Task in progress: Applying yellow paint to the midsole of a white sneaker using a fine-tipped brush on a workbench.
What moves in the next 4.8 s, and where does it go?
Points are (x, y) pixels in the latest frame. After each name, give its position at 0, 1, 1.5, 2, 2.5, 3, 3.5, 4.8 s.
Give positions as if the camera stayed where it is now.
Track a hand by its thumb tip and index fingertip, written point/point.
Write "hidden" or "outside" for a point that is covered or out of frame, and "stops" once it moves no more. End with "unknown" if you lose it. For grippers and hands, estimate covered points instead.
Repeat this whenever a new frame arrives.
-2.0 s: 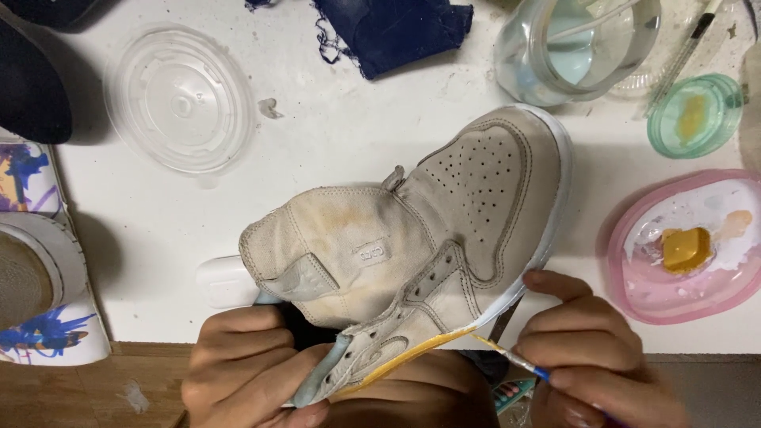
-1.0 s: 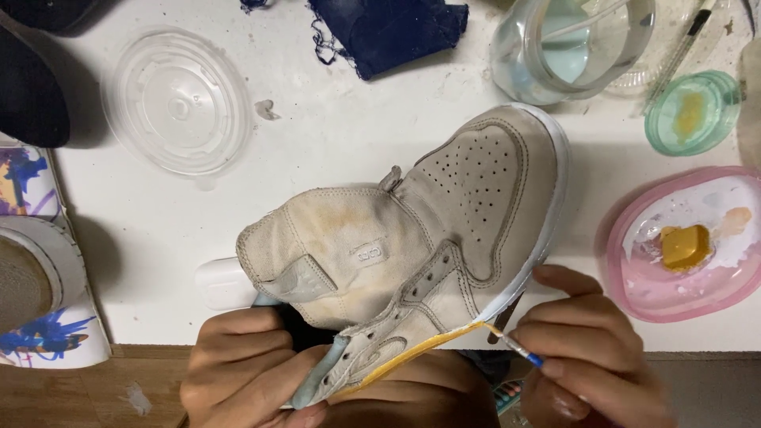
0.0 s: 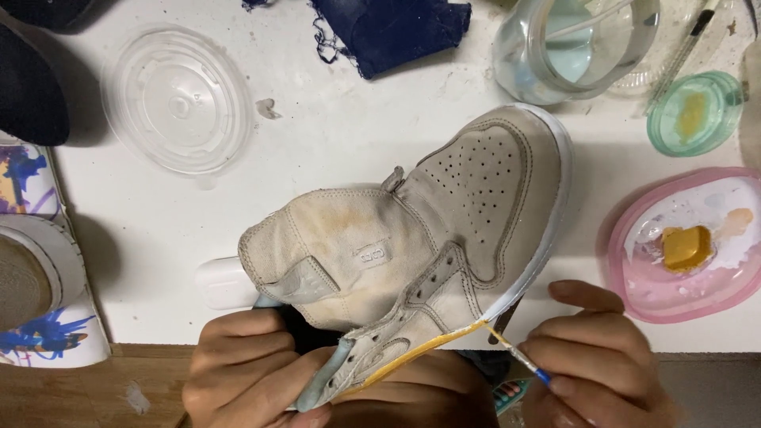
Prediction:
blue-handled fine paintbrush: (548, 380) (558, 381) (561, 377) (553, 382) (557, 376) (563, 378) (578, 375) (549, 381)
right hand: (551, 400)/(562, 382) (585, 403)/(574, 375) (576, 393)/(564, 371) (556, 397)/(535, 390) (559, 395)/(558, 372) (583, 399)/(557, 382) (592, 402)/(605, 370) (547, 391)/(533, 384)

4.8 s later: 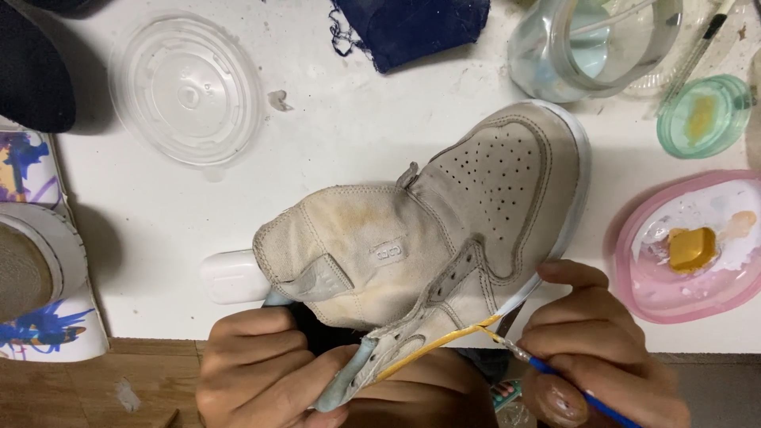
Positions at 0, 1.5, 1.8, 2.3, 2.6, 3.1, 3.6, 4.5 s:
blue-handled fine paintbrush: (561, 378) (544, 383) (552, 379) (561, 376) (565, 375) (590, 373) (568, 383) (617, 375)
right hand: (562, 388)/(543, 381) (538, 392)/(532, 385) (551, 393)/(531, 384) (561, 384)/(559, 375) (569, 391)/(561, 377) (612, 400)/(617, 364) (584, 404)/(584, 373) (600, 373)/(583, 351)

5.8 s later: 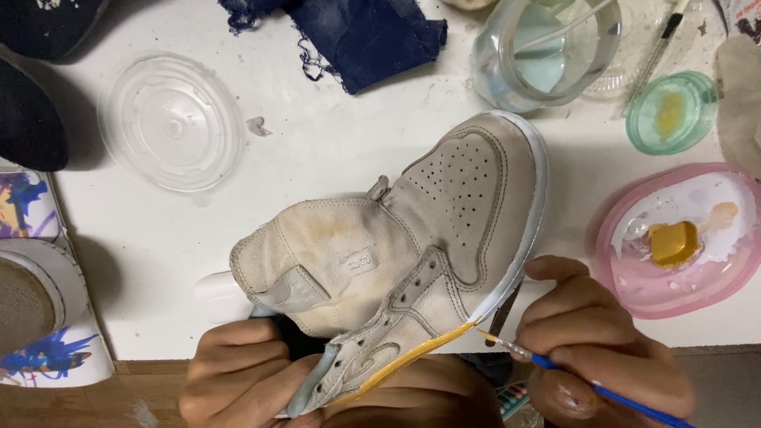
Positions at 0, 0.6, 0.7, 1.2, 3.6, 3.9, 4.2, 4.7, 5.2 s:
blue-handled fine paintbrush: (579, 380) (540, 376) (534, 377) (525, 377) outside outside (573, 393) (547, 382) (552, 383)
right hand: (573, 384)/(566, 364) (548, 371)/(559, 374) (533, 370)/(554, 378) (517, 376)/(543, 381) (740, 277)/(733, 283) outside (575, 378)/(595, 389) (560, 364)/(556, 378) (562, 374)/(566, 376)

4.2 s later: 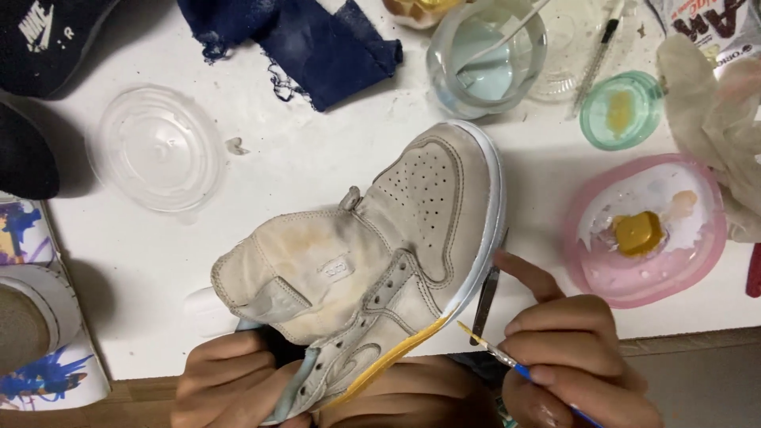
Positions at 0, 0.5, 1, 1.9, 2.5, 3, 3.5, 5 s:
blue-handled fine paintbrush: (533, 378) (512, 370) (515, 371) (499, 375) (521, 369) (495, 381) (506, 376) (485, 383)
left hand: (301, 378)/(308, 376) (301, 408)/(313, 361) stops
right hand: (534, 364)/(553, 373) (523, 352)/(520, 366) (524, 361)/(528, 363) (509, 391)/(508, 364) (537, 363)/(535, 368) (507, 398)/(509, 382) (522, 401)/(516, 366) (501, 420)/(491, 381)

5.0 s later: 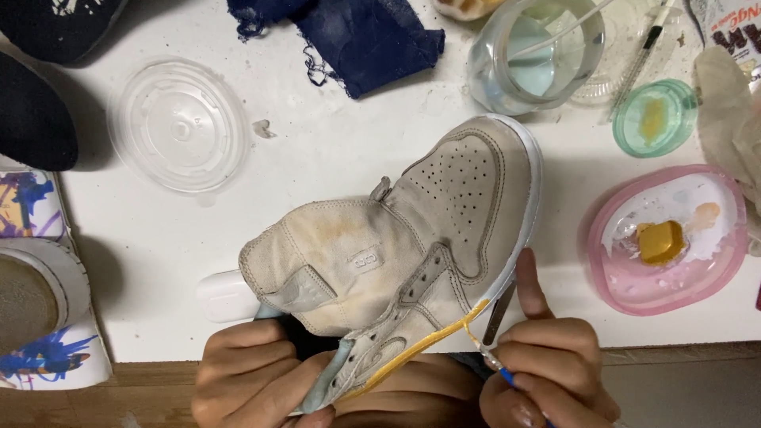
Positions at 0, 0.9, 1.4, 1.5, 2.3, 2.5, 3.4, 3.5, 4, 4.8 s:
blue-handled fine paintbrush: (511, 380) (542, 373) (550, 370) (546, 366) (540, 369) (554, 370) (539, 364) (540, 373) (553, 364) (563, 361)
right hand: (534, 417)/(514, 379) (571, 393)/(560, 368) (576, 388)/(569, 363) (567, 393)/(550, 354) (563, 394)/(547, 361) (587, 396)/(570, 366) (564, 387)/(549, 359) (566, 407)/(545, 369) (572, 382)/(570, 356) (569, 348)/(566, 349)

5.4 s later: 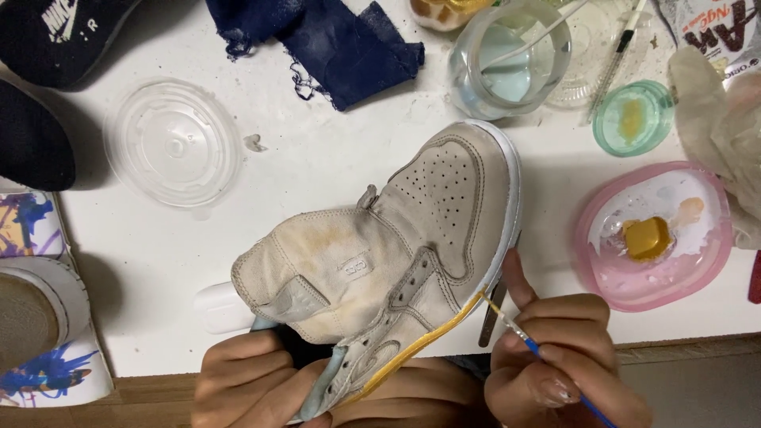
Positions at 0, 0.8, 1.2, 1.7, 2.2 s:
blue-handled fine paintbrush: (547, 361) (537, 364) (546, 361) (520, 374) (497, 382)
right hand: (562, 373)/(559, 352) (556, 382)/(554, 356) (571, 371)/(569, 355) (545, 401)/(522, 365) (523, 413)/(499, 378)

